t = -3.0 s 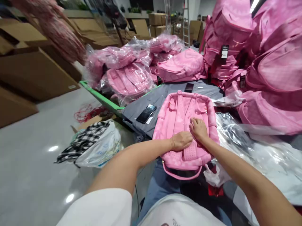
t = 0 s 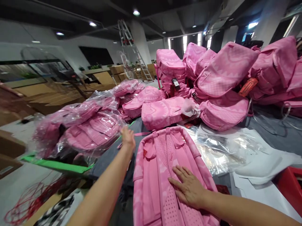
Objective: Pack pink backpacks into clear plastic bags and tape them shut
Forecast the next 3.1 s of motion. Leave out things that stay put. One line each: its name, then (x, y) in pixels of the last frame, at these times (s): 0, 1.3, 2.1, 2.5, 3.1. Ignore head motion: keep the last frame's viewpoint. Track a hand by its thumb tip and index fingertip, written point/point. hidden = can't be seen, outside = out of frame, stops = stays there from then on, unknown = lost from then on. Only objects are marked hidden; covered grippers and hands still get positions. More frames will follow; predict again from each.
pink backpack: (171, 185) (174, 173) (174, 174) (172, 186) (172, 186)
clear plastic bag: (215, 149) (209, 148) (203, 150) (197, 164) (209, 161)
right hand: (176, 193)/(168, 179) (193, 126)/(190, 124) (196, 161)/(199, 166) (203, 197)/(208, 200) (227, 161)/(232, 167)

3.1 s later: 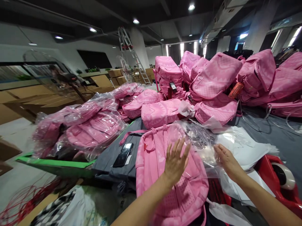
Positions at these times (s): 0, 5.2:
pink backpack: (170, 173) (164, 149)
clear plastic bag: (198, 148) (168, 156)
left hand: (182, 154)/(185, 142) (140, 185)/(136, 192)
right hand: (213, 147)/(218, 153) (203, 150)/(205, 152)

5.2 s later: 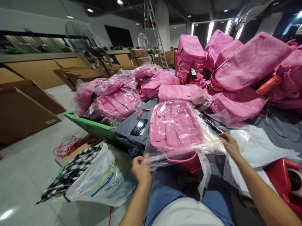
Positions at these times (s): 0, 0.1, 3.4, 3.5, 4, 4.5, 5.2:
pink backpack: (176, 127) (176, 129) (181, 130) (181, 130) (181, 130) (181, 130) (177, 127)
clear plastic bag: (178, 135) (178, 136) (174, 142) (174, 142) (176, 137) stops
translucent white paper sheet: (205, 173) (205, 173) (221, 202) (218, 200) (216, 145) hidden hidden
left hand: (151, 151)/(147, 156) (141, 162)/(146, 166) (211, 185)/(219, 189) (208, 184)/(217, 188) (200, 147)/(202, 148) unknown
right hand: (212, 138)/(213, 141) (220, 145)/(225, 154) (248, 211)/(242, 198) (244, 202)/(241, 189) (230, 135)/(224, 132) (219, 163)/(226, 152) (221, 148)/(223, 144)

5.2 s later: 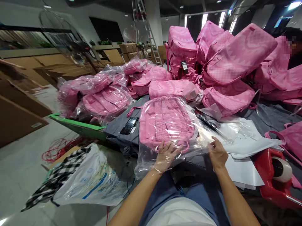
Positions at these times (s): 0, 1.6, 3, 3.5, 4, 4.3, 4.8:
pink backpack: (166, 124) (167, 128) (173, 128) (172, 128) (170, 129) stops
clear plastic bag: (168, 133) hidden (178, 141) (173, 141) (171, 138) stops

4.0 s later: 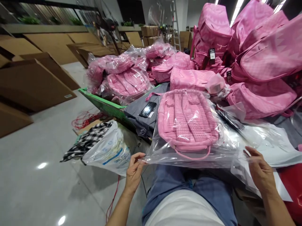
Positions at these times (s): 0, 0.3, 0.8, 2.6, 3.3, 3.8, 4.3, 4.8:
pink backpack: (187, 121) (188, 121) (188, 123) (175, 120) hidden hidden hidden (187, 121)
clear plastic bag: (190, 129) (190, 126) (192, 128) (181, 123) hidden hidden hidden (189, 126)
strip of clear tape: hidden hidden hidden hidden outside outside outside (210, 163)
left hand: (143, 161)/(147, 163) (144, 152)/(149, 154) (191, 159)/(183, 149) (180, 145)/(179, 146) unknown
right hand: (250, 157)/(248, 161) (243, 145)/(239, 148) (244, 144)/(239, 147) outside outside outside outside (210, 175)/(215, 180)

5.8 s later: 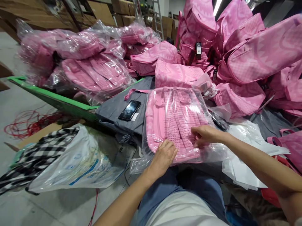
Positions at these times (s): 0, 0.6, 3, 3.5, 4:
strip of clear tape: (194, 138) (197, 149) hidden hidden hidden
strip of clear tape: hidden hidden (298, 201) outside (228, 178)
right hand: (196, 142)/(198, 137) (194, 160)/(190, 153) (300, 203)/(290, 202) outside (234, 188)/(226, 190)

